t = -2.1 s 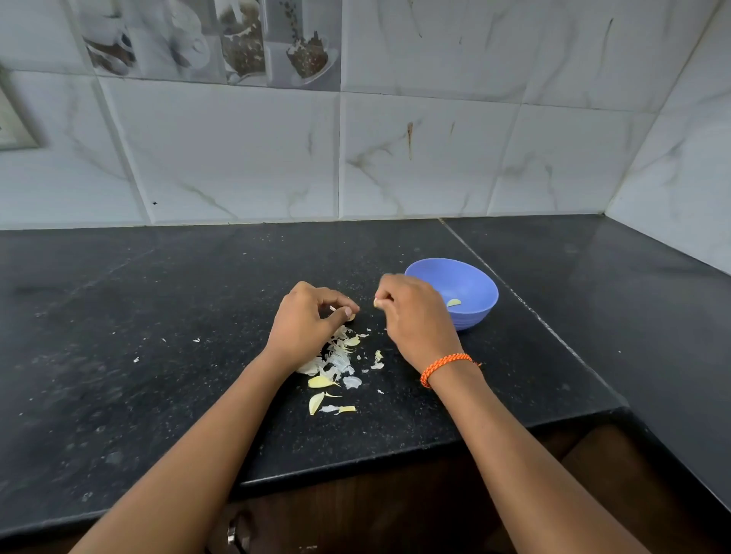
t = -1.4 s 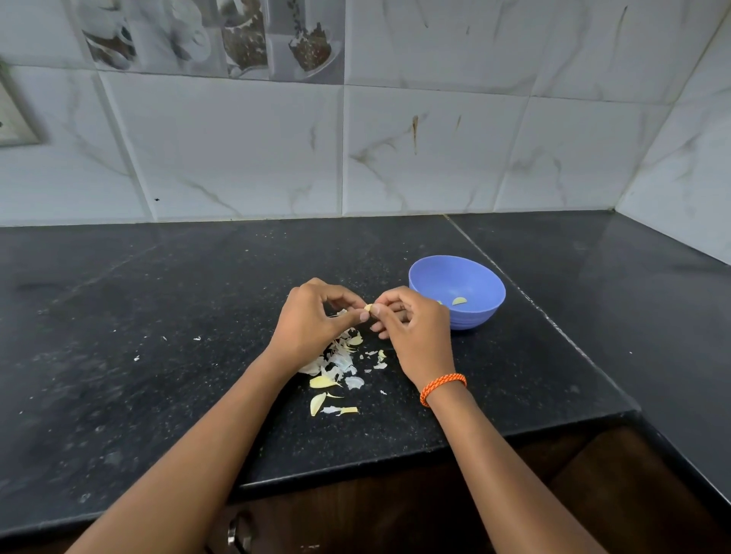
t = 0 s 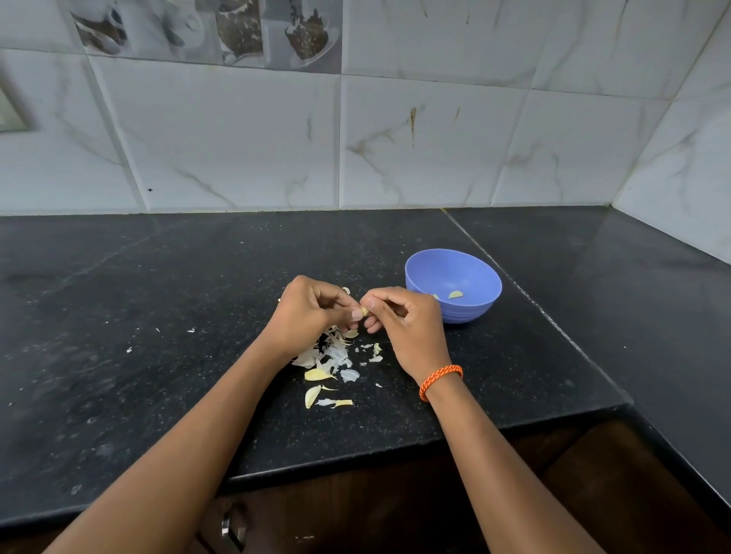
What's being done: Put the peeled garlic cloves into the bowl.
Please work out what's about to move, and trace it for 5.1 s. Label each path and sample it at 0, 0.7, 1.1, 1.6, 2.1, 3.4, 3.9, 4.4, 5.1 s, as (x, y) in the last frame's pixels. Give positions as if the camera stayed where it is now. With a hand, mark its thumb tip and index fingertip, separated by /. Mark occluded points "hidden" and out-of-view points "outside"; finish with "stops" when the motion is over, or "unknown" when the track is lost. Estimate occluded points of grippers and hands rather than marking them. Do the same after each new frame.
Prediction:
small garlic clove: (364, 311) (365, 307) (364, 304) (366, 305) (366, 306) (347, 287) (352, 289) (364, 298) (366, 298)
left hand: (358, 313)/(358, 315) (358, 307)/(359, 316) (356, 304)/(355, 314) (353, 302)/(357, 308) (351, 305)/(359, 297) (351, 291)/(344, 288) (353, 295)/(347, 290) (364, 309)/(359, 300) (362, 303)/(361, 304)
right hand: (373, 297)/(365, 303) (374, 297)/(365, 289) (370, 303)/(368, 279) (372, 304)/(384, 276) (372, 305)/(387, 262) (359, 311)/(358, 308) (368, 311)/(357, 306) (368, 302)/(367, 300) (374, 302)/(368, 298)

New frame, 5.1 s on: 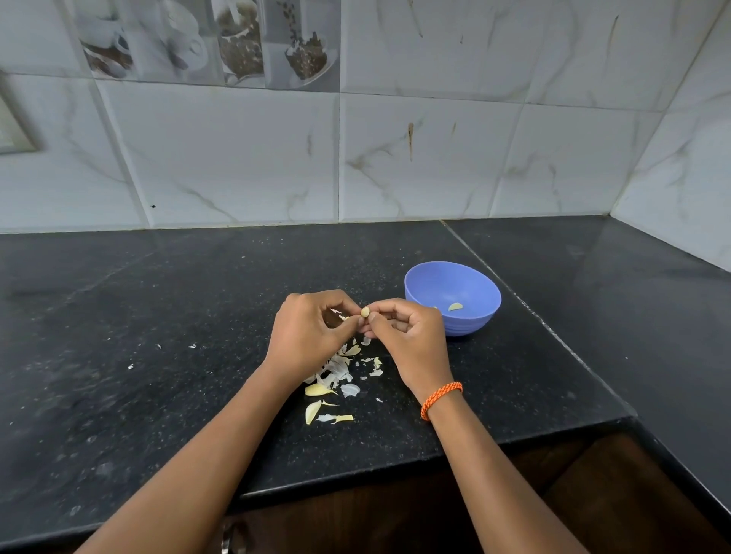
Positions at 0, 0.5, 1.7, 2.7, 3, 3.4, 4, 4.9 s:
left hand: (362, 317)/(361, 318) (365, 315)/(361, 321) (367, 313)/(367, 306) (369, 321)/(369, 318) (373, 318)/(361, 314) (360, 307)/(351, 307) (359, 314)/(362, 320) (363, 311)/(364, 316)
right hand: (374, 316)/(368, 312) (373, 317)/(367, 316) (380, 309)/(375, 302) (372, 318)/(386, 313) (374, 317)/(376, 308) (366, 323)/(362, 303) (380, 315)/(370, 313) (379, 312)/(375, 308)

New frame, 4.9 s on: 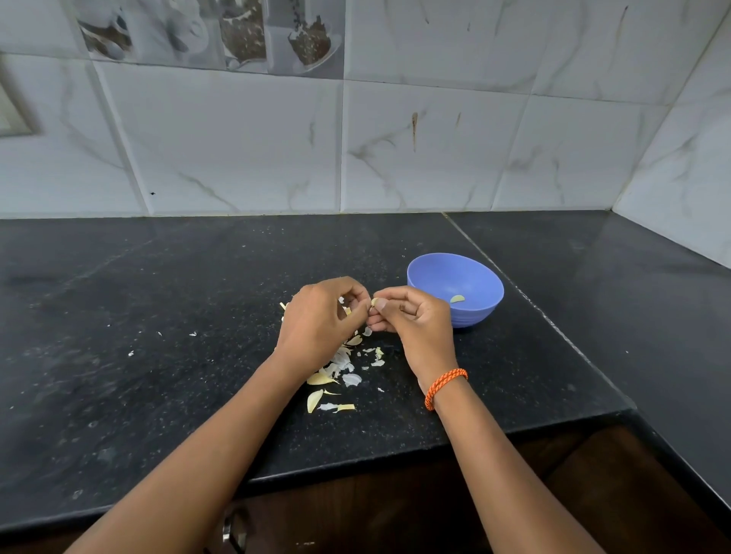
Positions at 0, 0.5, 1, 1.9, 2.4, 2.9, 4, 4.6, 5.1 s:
left hand: (366, 301)/(367, 306) (364, 305)/(364, 308) (366, 308)/(362, 312) (371, 305)/(364, 310) (348, 294)/(347, 301) (361, 301)/(361, 308) (360, 296)/(367, 299) (360, 292)/(360, 303) (364, 294)/(363, 297)

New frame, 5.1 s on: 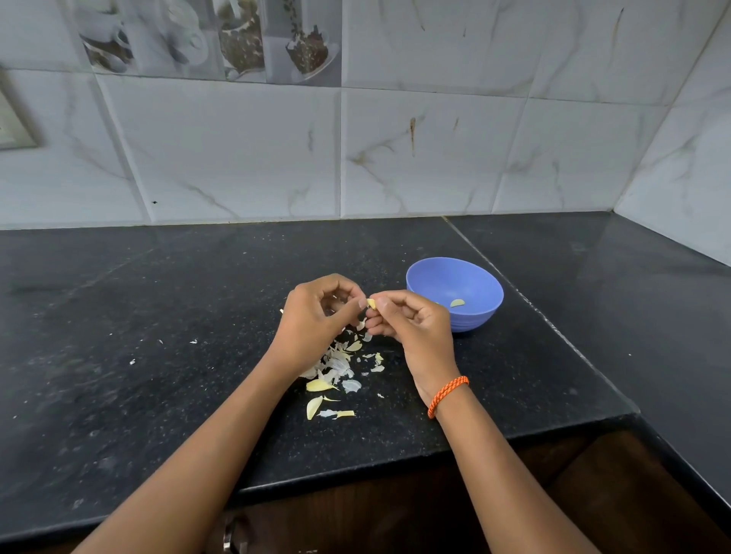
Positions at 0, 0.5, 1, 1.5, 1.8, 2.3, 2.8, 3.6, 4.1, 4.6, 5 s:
small garlic clove: (371, 303) (369, 302) (366, 308) (361, 308) (360, 308) (363, 303) (378, 299) (373, 302) (430, 275) hidden hidden
left hand: (363, 300)/(361, 303) (355, 302)/(361, 309) (358, 306)/(362, 312) (355, 304)/(359, 314) (355, 308)/(361, 318) (357, 302)/(361, 312) (346, 301)/(358, 307) (355, 302)/(349, 308) (341, 291)/(339, 301) (322, 292)/(337, 288) (308, 277)/(323, 280)
right hand: (381, 301)/(374, 301) (377, 306)/(376, 301) (375, 308)/(369, 301) (373, 311)/(364, 297) (369, 313)/(363, 300) (371, 307)/(370, 298) (388, 298)/(382, 291) (378, 302)/(377, 299) (444, 272)/(432, 278) (447, 266)/(420, 268) (354, 303)/(350, 316)

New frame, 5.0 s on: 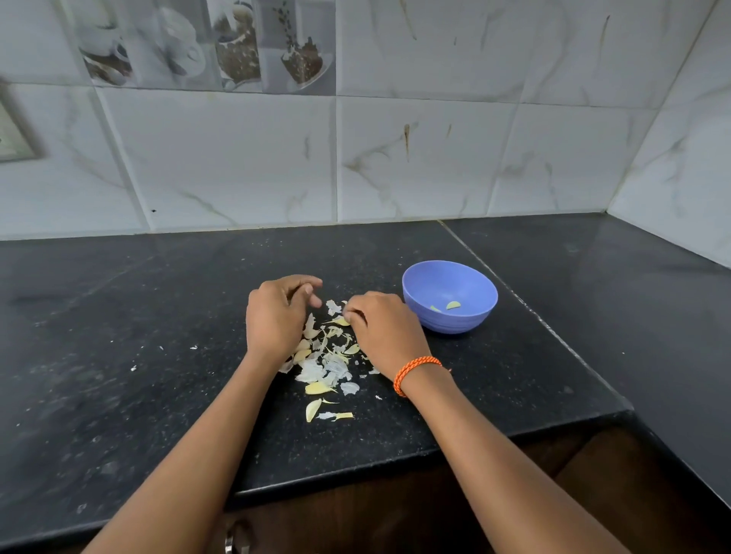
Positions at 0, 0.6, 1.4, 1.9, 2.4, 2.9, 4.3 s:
garlic clove with a long pointed tip: (340, 321) (347, 310) (355, 308) (356, 310) (356, 313) (354, 317) (361, 340)
left hand: (305, 282)/(320, 284) (318, 297)/(332, 297) (352, 308)/(355, 309) (351, 308)/(356, 307) (337, 308)/(343, 301) (351, 309)/(360, 313) (358, 337)/(361, 332)
right hand: (351, 307)/(347, 320) (349, 311)/(347, 312) (356, 311)/(357, 310) (362, 312)/(358, 310) (363, 316)/(355, 309) (355, 311)/(350, 315) (376, 332)/(365, 329)

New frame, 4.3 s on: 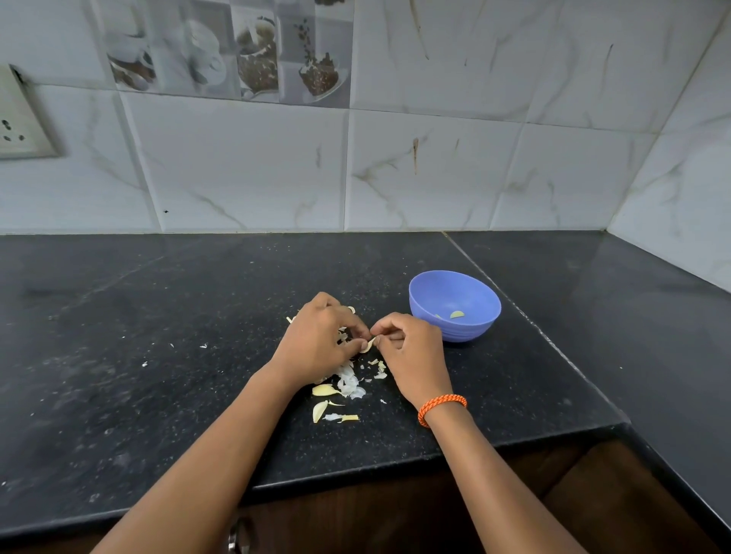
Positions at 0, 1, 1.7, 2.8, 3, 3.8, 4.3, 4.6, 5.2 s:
garlic clove with a long pointed tip: (369, 345) (374, 329) (375, 323) (377, 325) (376, 326) (379, 333) (375, 324) stops
left hand: (364, 343)/(368, 338) (369, 328)/(365, 329) (372, 328)/(374, 331) (355, 319)/(363, 315) (357, 327)/(352, 323) (370, 333)/(374, 329) (372, 331)/(366, 333) (369, 324)/(369, 325) (361, 323)/(357, 333)
right hand: (382, 339)/(372, 335) (378, 330)/(383, 329) (383, 327)/(382, 316) (388, 325)/(379, 318) (388, 325)/(379, 319) (385, 332)/(378, 329) (379, 329)/(380, 317) (377, 330)/(378, 324) (382, 330)/(373, 326)

